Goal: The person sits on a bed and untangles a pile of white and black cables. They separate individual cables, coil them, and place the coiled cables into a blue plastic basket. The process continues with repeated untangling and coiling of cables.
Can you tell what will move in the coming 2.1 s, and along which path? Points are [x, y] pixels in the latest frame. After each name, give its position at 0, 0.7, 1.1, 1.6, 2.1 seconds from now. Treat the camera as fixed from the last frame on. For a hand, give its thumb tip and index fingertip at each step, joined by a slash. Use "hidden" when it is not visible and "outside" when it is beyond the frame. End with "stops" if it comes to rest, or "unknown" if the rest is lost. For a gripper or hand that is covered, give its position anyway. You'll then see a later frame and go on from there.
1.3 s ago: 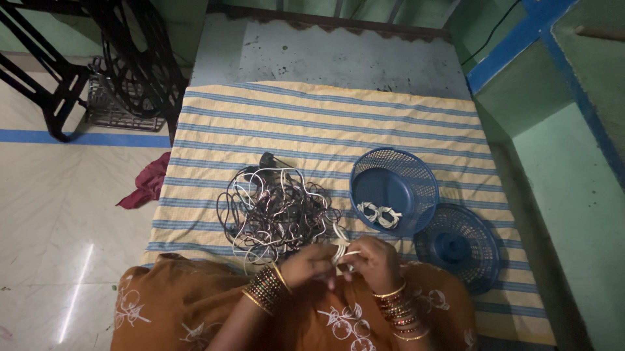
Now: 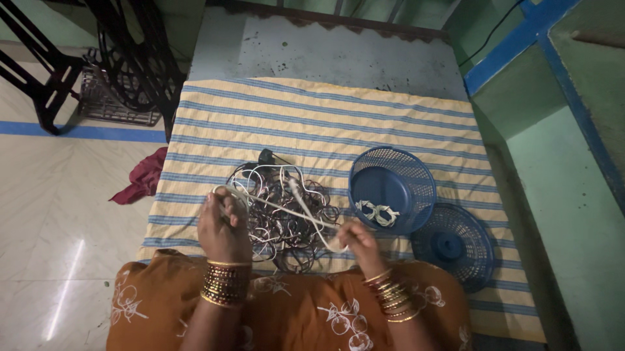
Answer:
white cable: [293, 212] [293, 209] [331, 226] [319, 227] [306, 215]
left hand: [208, 195]/[224, 196] [285, 210]/[289, 212] [328, 239]/[332, 254] [322, 237]/[337, 214] [301, 214]/[311, 198]
right hand: [343, 232]/[339, 235] [335, 235]/[341, 210] [348, 239]/[344, 221] [323, 250]/[317, 246] [319, 262]/[325, 267]

